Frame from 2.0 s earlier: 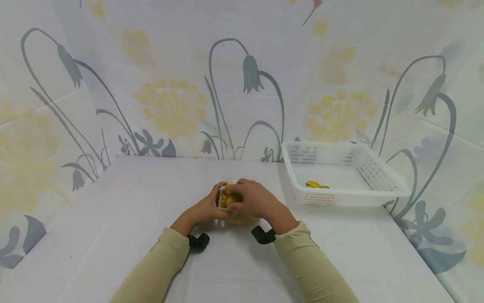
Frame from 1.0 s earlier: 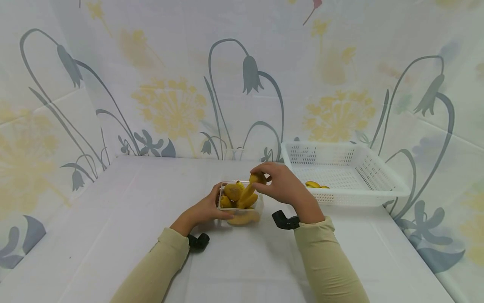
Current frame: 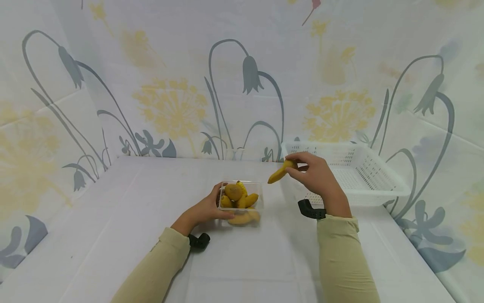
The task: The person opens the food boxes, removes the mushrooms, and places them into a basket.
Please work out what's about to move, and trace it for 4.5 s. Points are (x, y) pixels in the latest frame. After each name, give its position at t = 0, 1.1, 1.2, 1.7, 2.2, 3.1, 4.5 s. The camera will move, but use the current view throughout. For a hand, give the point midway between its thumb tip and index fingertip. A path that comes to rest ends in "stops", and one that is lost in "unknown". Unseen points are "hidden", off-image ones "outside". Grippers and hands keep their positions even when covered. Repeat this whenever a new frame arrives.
slender yellow mushroom: (281, 172) (304, 165) (306, 165) (313, 165) (314, 168) (316, 173) (311, 183)
right hand: (288, 165) (311, 158) (314, 158) (321, 159) (324, 161) (323, 167) (301, 165)

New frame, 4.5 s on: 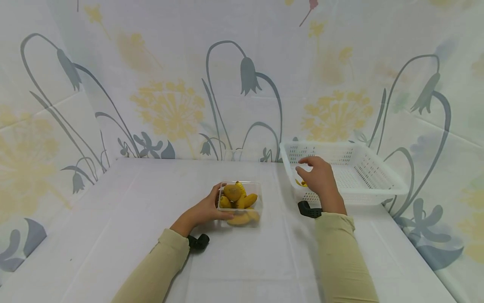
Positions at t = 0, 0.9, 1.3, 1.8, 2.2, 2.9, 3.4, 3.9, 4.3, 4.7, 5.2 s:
right hand: (300, 165) (280, 169) (272, 171) (264, 174) (256, 179) (246, 185) (239, 188) (234, 193) stops

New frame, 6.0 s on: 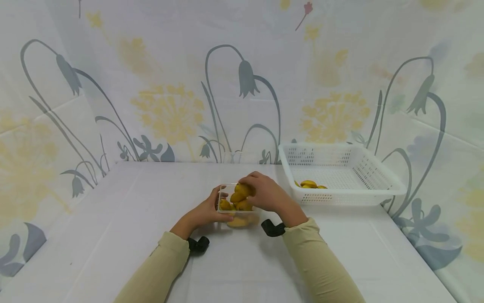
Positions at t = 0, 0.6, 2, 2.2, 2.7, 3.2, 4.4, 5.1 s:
thick yellow mushroom with round cap: (240, 193) (247, 188) (279, 171) (281, 170) (290, 167) (296, 165) (308, 167) (304, 183)
right hand: (246, 190) (253, 185) (288, 168) (290, 167) (298, 165) (306, 163) (315, 165) (316, 170)

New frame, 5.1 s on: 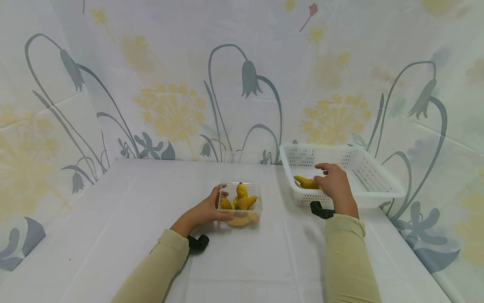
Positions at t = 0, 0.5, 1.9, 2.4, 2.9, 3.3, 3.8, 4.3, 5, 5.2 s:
right hand: (316, 171) (315, 171) (291, 166) (279, 169) (270, 172) (262, 175) (252, 179) (242, 185) (236, 193) (235, 194)

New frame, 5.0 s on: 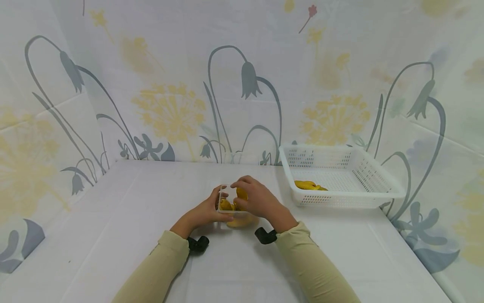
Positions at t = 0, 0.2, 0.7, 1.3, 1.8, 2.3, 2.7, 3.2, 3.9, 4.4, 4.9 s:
yellow mushroom with flared cap: (241, 193) (241, 194) (240, 194) (240, 194) (241, 197) (240, 195) (241, 190) (243, 183) (264, 170) (279, 165) (296, 162)
right hand: (236, 194) (235, 194) (235, 194) (237, 195) (241, 193) (243, 189) (245, 184) (249, 178) (273, 164) (288, 159) (307, 156)

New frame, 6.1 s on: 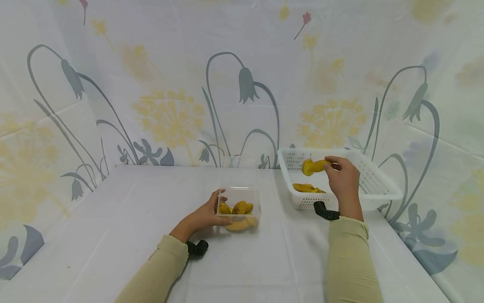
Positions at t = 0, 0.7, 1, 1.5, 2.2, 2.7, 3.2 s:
yellow mushroom with flared cap: (315, 167) (319, 172) (320, 173) (323, 177) (327, 182) hidden hidden
right hand: (327, 160) (331, 165) (332, 167) (332, 169) (334, 172) (333, 171) (325, 167)

